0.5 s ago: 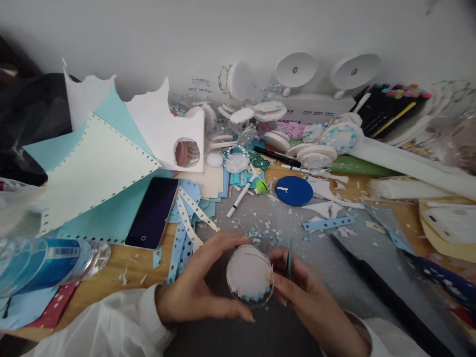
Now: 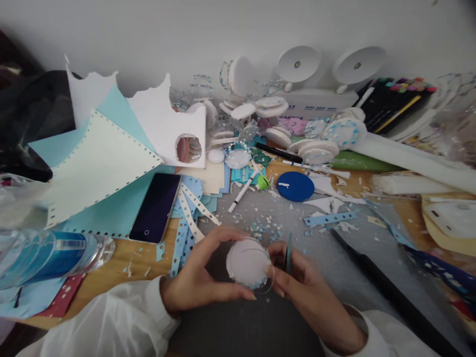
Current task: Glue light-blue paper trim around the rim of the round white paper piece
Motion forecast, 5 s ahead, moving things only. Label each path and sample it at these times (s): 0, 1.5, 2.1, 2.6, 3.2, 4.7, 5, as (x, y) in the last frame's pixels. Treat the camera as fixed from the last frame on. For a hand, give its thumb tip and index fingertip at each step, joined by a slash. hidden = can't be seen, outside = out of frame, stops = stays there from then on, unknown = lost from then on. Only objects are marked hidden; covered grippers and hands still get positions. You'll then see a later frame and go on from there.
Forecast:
round white paper piece with wire and blue trim: (248, 264) (245, 266) (247, 272) (253, 299) stops
teal tweezers: (288, 254) (326, 256) (323, 243) (306, 247) (307, 252) (295, 257) (295, 256)
left hand: (249, 307)/(245, 241) (246, 311)/(244, 240) (242, 324)/(235, 244) (248, 349)/(265, 278) (234, 255)/(245, 258) (250, 262)/(250, 257) (246, 259)/(246, 262)
right hand: (267, 265)/(265, 260) (341, 228)/(311, 234) (300, 236)/(300, 235) (286, 243)/(290, 245) (288, 247)/(295, 251) (284, 258)/(296, 258) (284, 258)/(297, 258)

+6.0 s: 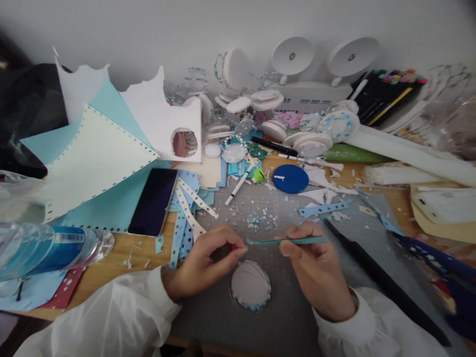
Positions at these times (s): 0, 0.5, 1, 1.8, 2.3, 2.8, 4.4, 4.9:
teal tweezers: (292, 241) (305, 233) (300, 279) (202, 272) (206, 272) (206, 274) (210, 276) (216, 275)
blue hot glue gun: (446, 273) (446, 273) (446, 273) (446, 273) (446, 258) (446, 238) (370, 254) (415, 272)
tiny light-blue paper trim piece: (249, 242) (268, 231) (255, 231) (231, 233) (236, 233) (238, 236) (240, 240) (239, 236)
left hand: (243, 250)/(244, 253) (231, 238)/(232, 243) (238, 259)/(248, 265) (225, 250)/(216, 265) (226, 251)/(218, 267) (229, 255)/(219, 270) (236, 258)/(211, 269) (236, 255)/(225, 272)
right hand: (284, 242)/(294, 240) (300, 234)/(309, 233) (287, 270)/(290, 278) unknown

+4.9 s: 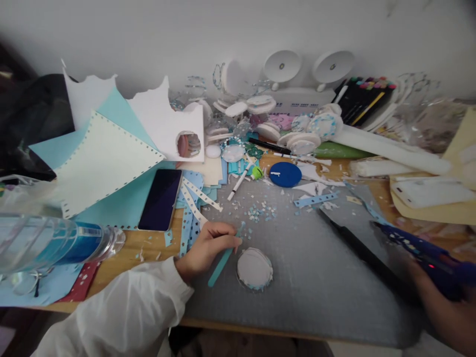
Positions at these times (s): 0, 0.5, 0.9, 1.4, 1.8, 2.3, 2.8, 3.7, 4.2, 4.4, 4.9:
round white paper piece with wire and blue trim: (254, 269) (254, 269) (254, 269) (261, 263) (263, 255) (263, 255) (264, 253) (265, 253) (265, 255) stops
teal tweezers: (225, 259) (247, 281) (279, 299) (309, 221) (310, 224) (307, 226) (307, 227) (303, 224) (295, 223) stops
blue hot glue gun: (395, 247) (430, 260) stops
tiny light-blue paper trim piece: (243, 224) (253, 228) (261, 231) (271, 235) (277, 242) (276, 243) (276, 242) (276, 242) (275, 245) stops
left hand: (241, 240)/(232, 255) (255, 240)/(255, 261) (280, 238)/(264, 268) (265, 286)/(268, 248) (262, 275)/(267, 244) (261, 275)/(267, 244) (261, 275)/(267, 244) (260, 276)/(265, 245) (260, 276)/(266, 247) (259, 275)/(264, 249) (260, 278)/(266, 252)

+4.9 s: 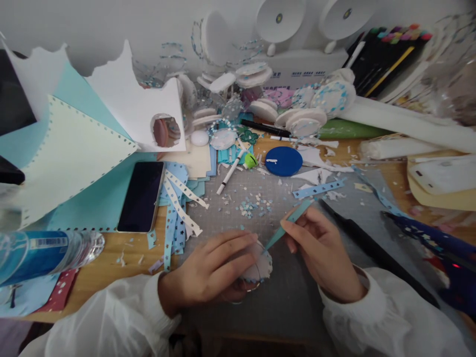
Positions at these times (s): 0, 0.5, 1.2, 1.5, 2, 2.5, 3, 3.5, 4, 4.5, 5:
round white paper piece with wire and blue trim: (257, 264) (251, 259) (230, 248) (220, 239) (217, 256) (206, 257) (230, 266) (234, 281) stops
teal tweezers: (288, 225) (294, 215) (295, 219) (296, 220) (307, 210) (299, 215) (288, 220) (292, 218) (282, 225) (283, 223) (274, 232)
left hand: (250, 286)/(255, 258) (250, 285)/(252, 249) (236, 270)/(232, 233) (225, 256)/(218, 231) (222, 275)/(208, 247) (210, 274)/(196, 242) (231, 295)/(234, 254) (203, 241)/(219, 250) (197, 227)/(183, 255) (198, 228)/(182, 257) (202, 231)/(185, 258)
right hand: (282, 220)/(286, 225) (292, 210)/(292, 216) (281, 222)/(292, 219) (281, 224)/(294, 220) (292, 210)/(304, 204) (281, 214)/(292, 213) (269, 218)/(278, 221) (275, 217)/(287, 217) (265, 227)/(275, 228) (265, 225)/(277, 225) (257, 232)/(267, 234)

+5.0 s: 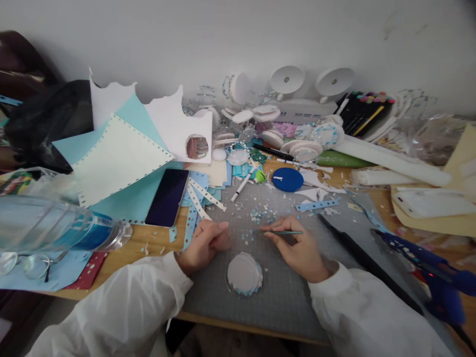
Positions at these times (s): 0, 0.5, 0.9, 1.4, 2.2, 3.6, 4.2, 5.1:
teal tweezers: (281, 232) (282, 225) (289, 219) (284, 221) (276, 231) (285, 220) stops
left hand: (227, 222)/(208, 245) (239, 224)/(216, 245) (240, 220)/(218, 241) (237, 216)/(219, 241) (234, 212)/(217, 238) (256, 233)/(254, 230) (255, 226)/(252, 229) (256, 227)/(252, 230)
right hand: (267, 232)/(275, 234) (270, 224)/(278, 225) (277, 218)/(284, 220) (273, 221)/(277, 224) (264, 233)/(268, 235) (278, 219)/(286, 220) stops

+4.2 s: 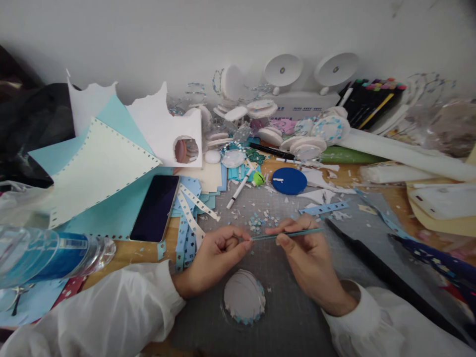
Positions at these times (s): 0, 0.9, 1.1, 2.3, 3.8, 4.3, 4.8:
teal tweezers: (289, 235) (289, 234) (290, 234) (303, 235) (227, 285) stops
blue hot glue gun: (445, 273) (445, 273) (445, 273) (445, 273) (445, 273) (410, 237) (309, 234)
tiny light-blue paper trim piece: (251, 240) (252, 241) (253, 241) (267, 227) (238, 233) (241, 237) (244, 241)
left hand: (254, 242)/(250, 243) (255, 242)/(250, 244) (255, 243)/(251, 246) (252, 243)/(256, 259) (242, 247)/(225, 261) (245, 251)/(228, 265) (247, 253)/(225, 265)

